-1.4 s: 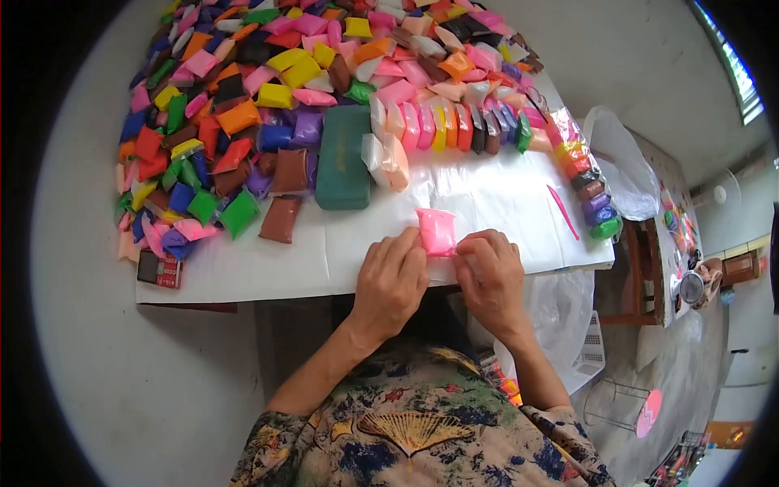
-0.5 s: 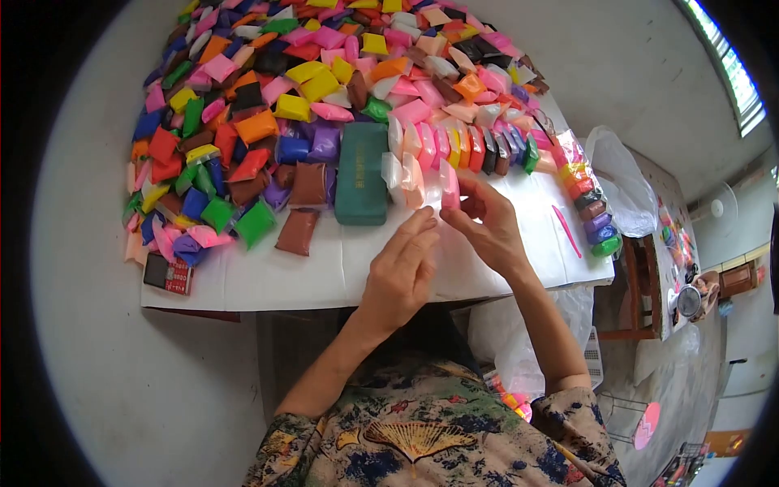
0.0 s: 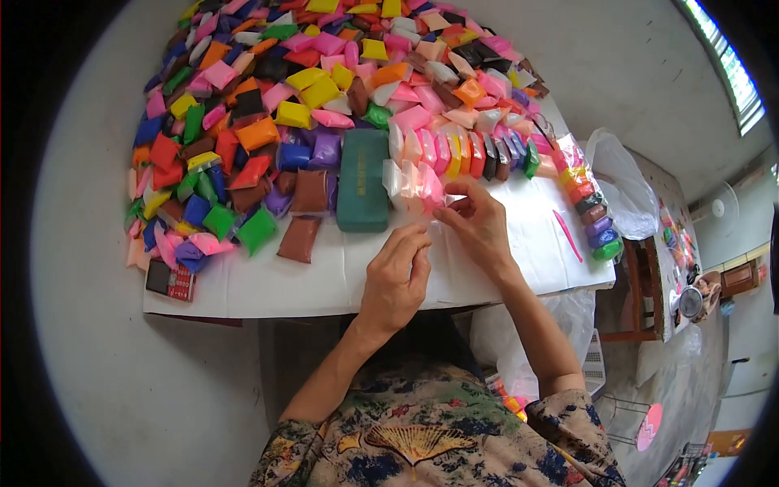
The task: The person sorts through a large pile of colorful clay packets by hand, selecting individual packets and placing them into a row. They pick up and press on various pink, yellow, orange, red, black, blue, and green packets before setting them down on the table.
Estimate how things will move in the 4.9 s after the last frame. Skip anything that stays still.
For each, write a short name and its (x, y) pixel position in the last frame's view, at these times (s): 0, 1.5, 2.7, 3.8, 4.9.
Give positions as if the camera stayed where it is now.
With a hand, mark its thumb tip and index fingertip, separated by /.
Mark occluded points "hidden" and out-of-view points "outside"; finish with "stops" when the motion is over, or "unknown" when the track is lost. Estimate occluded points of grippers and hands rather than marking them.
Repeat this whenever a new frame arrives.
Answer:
hot pink clay packet: hidden hidden (447, 263) (455, 251) (447, 184)
left hand: (422, 253)/(426, 240) (303, 50)/(302, 43) (427, 285)/(428, 256) (431, 282)/(434, 273) (436, 260)/(430, 253)
right hand: (436, 210)/(447, 188) (451, 238)/(458, 237) (443, 288)/(440, 244) (470, 281)/(472, 276) (449, 208)/(460, 201)

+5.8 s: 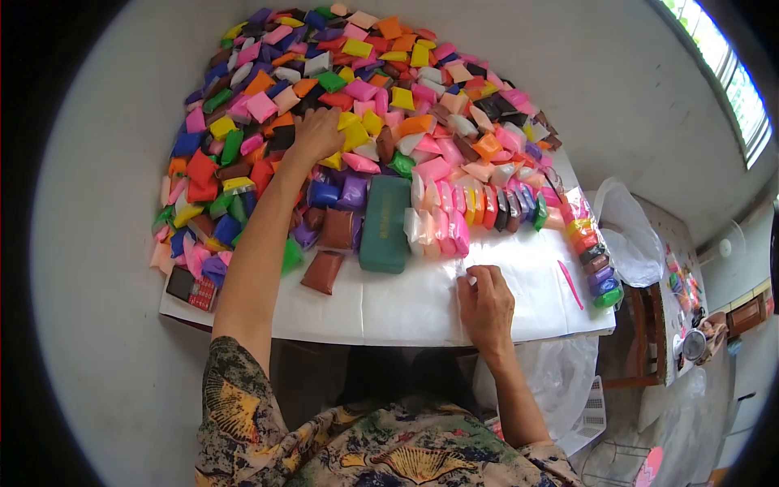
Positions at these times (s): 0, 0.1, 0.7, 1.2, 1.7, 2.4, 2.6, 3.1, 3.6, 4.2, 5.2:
yellow clay packet: (343, 121) (345, 120) (471, 302) (461, 292) (471, 299) (471, 296) (473, 294) (492, 278) (474, 235) stops
orange clay packet: hidden hidden hidden hidden hidden hidden hidden (311, 90) (311, 90) (311, 90) (288, 74)
left hand: (338, 132)/(334, 116) (340, 131)/(336, 114) (453, 310)/(475, 272) (434, 301)/(446, 277) (445, 323)/(450, 308) (458, 321)/(460, 319) (455, 319)/(459, 315) (471, 317)/(475, 306) (461, 306)/(464, 292) (462, 309)/(468, 298) (305, 95)/(306, 82)
right hand: (462, 282)/(469, 274) (464, 280)/(470, 274) (522, 283)/(518, 268) (459, 335)/(461, 293) (496, 325)/(501, 288) (489, 317)/(493, 313) (488, 318)/(492, 316) (480, 296)/(484, 281) (471, 255)/(481, 227) (472, 251)/(480, 230) (480, 293)/(487, 281)

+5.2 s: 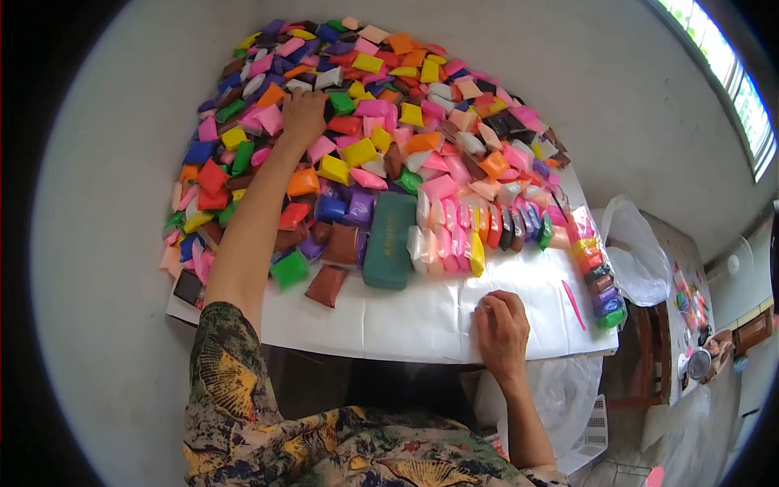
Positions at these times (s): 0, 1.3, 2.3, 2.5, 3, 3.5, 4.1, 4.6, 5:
orange clay packet: (299, 88) (457, 311) (466, 309) (467, 313) (511, 282) (492, 284) (489, 254) stops
left hand: (316, 109)/(316, 96) (431, 324)/(438, 308) (445, 334)/(446, 331) (448, 340)/(448, 331) (456, 319)/(459, 302) (479, 308)/(481, 277) (480, 316)/(482, 305) (482, 329)/(485, 316) (403, 281)/(402, 268)
right hand: (481, 312)/(488, 300) (450, 335)/(456, 296) (476, 334)/(480, 328) (473, 338)/(484, 334) (505, 289)/(509, 284) (497, 287)/(496, 269) (493, 271)/(498, 247) (493, 268)/(498, 247) (490, 299)/(501, 277)

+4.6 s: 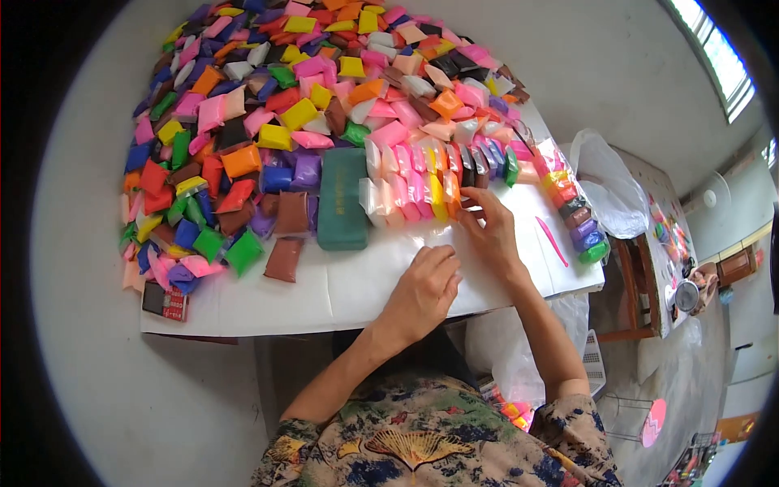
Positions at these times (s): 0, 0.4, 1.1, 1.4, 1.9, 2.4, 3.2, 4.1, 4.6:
red clay packet: (284, 100) (284, 100) (282, 100) (280, 97) (442, 255) (428, 271) (442, 263) (468, 269) (466, 197)
left hand: (456, 279)/(458, 264) (358, 240)/(354, 225) (273, 107)/(277, 95) (275, 99)/(275, 92) (428, 279)/(433, 257) (399, 276)/(402, 257) (419, 286)/(422, 278) (432, 283)/(437, 268) (431, 279)/(429, 271)
right hand: (458, 211)/(461, 189) (460, 245)/(469, 220) (461, 252)/(465, 233) (461, 251)/(465, 235) (489, 235)/(492, 217) (424, 296)/(434, 252) (454, 288)/(460, 285) (479, 263)/(485, 246) (467, 216)/(478, 199)

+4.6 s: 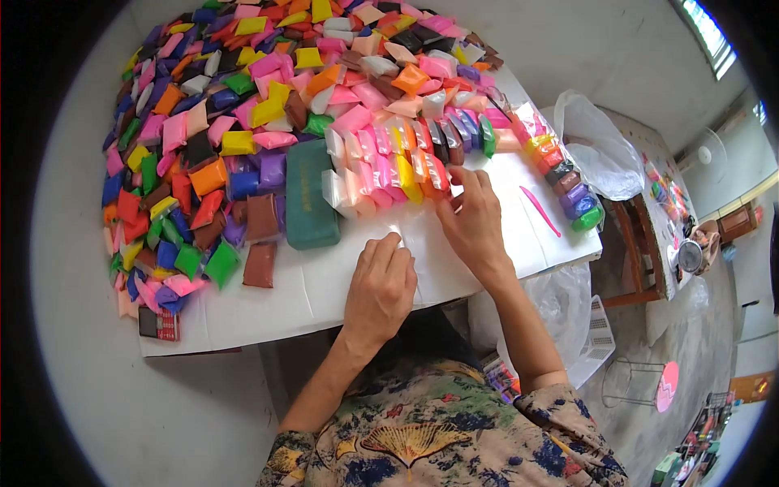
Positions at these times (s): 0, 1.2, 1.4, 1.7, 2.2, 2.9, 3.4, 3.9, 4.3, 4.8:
black clay packet: hidden (198, 150) (198, 150) (195, 153) (190, 159) (399, 265) (410, 254) (414, 265) (412, 260) (413, 256)
left hand: (409, 267)/(405, 258) (285, 105)/(277, 101) (271, 92)/(272, 85) (211, 112)/(206, 113) (205, 163)/(177, 152) (384, 290)/(375, 246) (390, 275)/(388, 247) (409, 302)/(399, 286) (404, 294)/(403, 285) (405, 294)/(404, 286)
right hand: (442, 194)/(452, 175) (449, 239)/(453, 223) (450, 238)/(453, 225) (451, 236)/(452, 225) (451, 235)/(452, 226) (402, 293)/(395, 252) (424, 277)/(407, 241) (444, 283)/(446, 261) (440, 284)/(443, 277) (436, 281)/(441, 259)

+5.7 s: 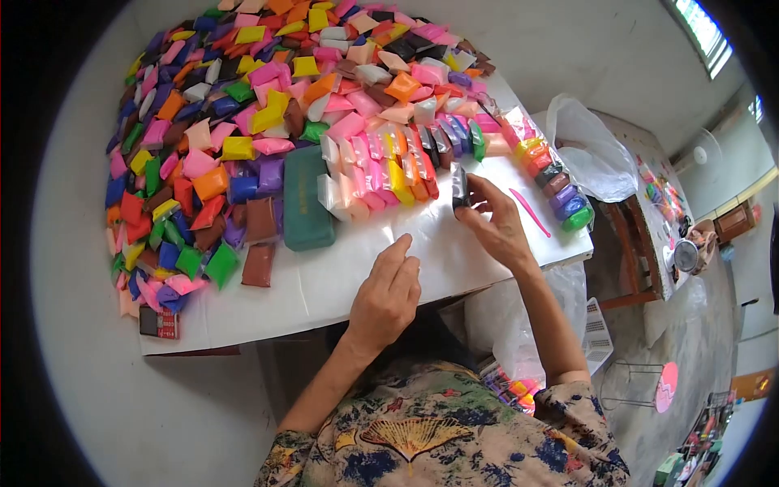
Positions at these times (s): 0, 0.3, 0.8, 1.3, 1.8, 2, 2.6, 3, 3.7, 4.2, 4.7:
black clay packet: (459, 187) (445, 174) stops
left hand: (411, 277)/(413, 259) (412, 282)/(416, 265) (416, 284)/(415, 261) (415, 286)/(418, 273) (320, 254)/(322, 242) (273, 218)/(276, 208) (189, 132)/(191, 122) (213, 127)/(216, 122) (232, 119)/(234, 115) (159, 119)/(162, 107) (196, 116)/(202, 106)
right hand: (459, 211)/(462, 178) (451, 194)/(452, 165) (447, 192)/(452, 171) (451, 201)/(459, 179) (429, 248)/(434, 236) stops

